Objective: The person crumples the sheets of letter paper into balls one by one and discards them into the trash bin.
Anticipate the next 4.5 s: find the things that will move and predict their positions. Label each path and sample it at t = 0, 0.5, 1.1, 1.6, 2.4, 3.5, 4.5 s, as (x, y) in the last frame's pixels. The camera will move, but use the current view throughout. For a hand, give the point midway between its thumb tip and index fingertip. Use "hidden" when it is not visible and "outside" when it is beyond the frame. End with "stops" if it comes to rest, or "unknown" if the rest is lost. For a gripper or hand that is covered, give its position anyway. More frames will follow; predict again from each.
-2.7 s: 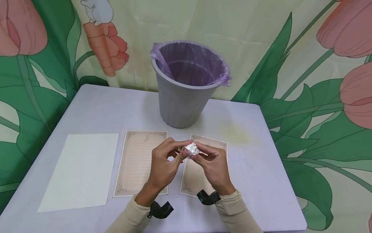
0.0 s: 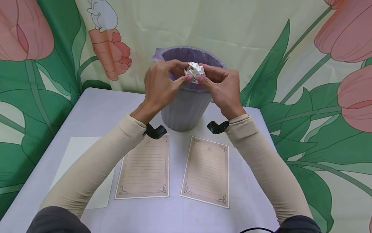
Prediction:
left hand: (192, 70) (191, 57) (195, 75) (198, 120) (196, 155) (195, 159) (195, 163)
right hand: (200, 70) (200, 58) (217, 68) (224, 109) (225, 149) (224, 165) (223, 165)

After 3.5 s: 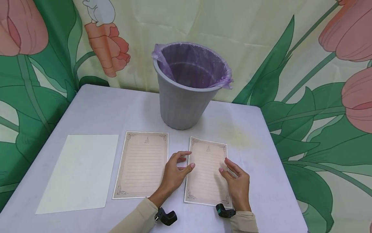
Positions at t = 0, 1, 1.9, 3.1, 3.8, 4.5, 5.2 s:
beige lined letter paper: (207, 171) (203, 171) (198, 169) (197, 171) (198, 170) (196, 174) (197, 174)
left hand: (195, 160) (194, 163) (185, 161) (189, 162) (185, 157) (183, 158) (182, 162)
right hand: (225, 165) (224, 165) (218, 167) (211, 167) (213, 174) stops

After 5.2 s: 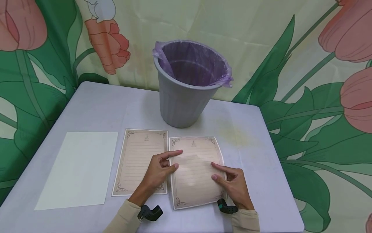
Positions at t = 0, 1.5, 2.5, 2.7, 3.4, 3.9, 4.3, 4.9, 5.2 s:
beige lined letter paper: (196, 172) (195, 168) (193, 169) (193, 169) (192, 171) (189, 169) stops
left hand: (182, 160) (191, 166) (188, 169) (188, 168) (189, 166) stops
right hand: (213, 171) (208, 161) (205, 155) (205, 155) (198, 157) (191, 164) (191, 165) (195, 160) (194, 162)

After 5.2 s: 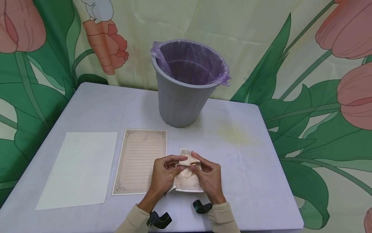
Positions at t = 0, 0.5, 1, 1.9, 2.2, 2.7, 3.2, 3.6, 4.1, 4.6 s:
beige lined letter paper: (188, 170) (186, 176) (187, 175) (185, 171) (184, 171) (182, 170) (180, 170) (180, 169) (179, 169) (180, 165)
left hand: (188, 163) (191, 165) (190, 164) (191, 168) (191, 167) (185, 159) (183, 157) (186, 161) (183, 157) (179, 152)
right hand: (193, 161) (194, 162) (194, 161) (192, 158) (191, 159) (188, 160) (183, 163) (185, 163) (186, 158) (183, 167)

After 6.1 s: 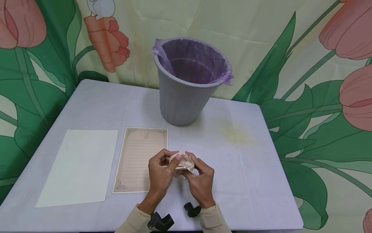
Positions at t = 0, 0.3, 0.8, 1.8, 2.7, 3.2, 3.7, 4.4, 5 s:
beige lined letter paper: (183, 163) (183, 165) (184, 166) (186, 170) (183, 169) (184, 165) stops
left hand: (181, 155) (183, 157) (181, 164) (185, 164) (184, 162) (185, 157) (183, 162) (185, 160) (184, 158)
right hand: (183, 161) (185, 161) (187, 163) (188, 167) (188, 167) (186, 163) (187, 164) (186, 163) (182, 165)

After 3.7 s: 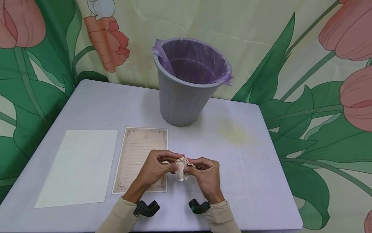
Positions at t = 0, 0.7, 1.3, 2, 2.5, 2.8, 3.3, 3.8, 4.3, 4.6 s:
right hand: (186, 165) (185, 163) (182, 165) (180, 164) (181, 171) (184, 166) (187, 160) (183, 165) (185, 163) (186, 162)

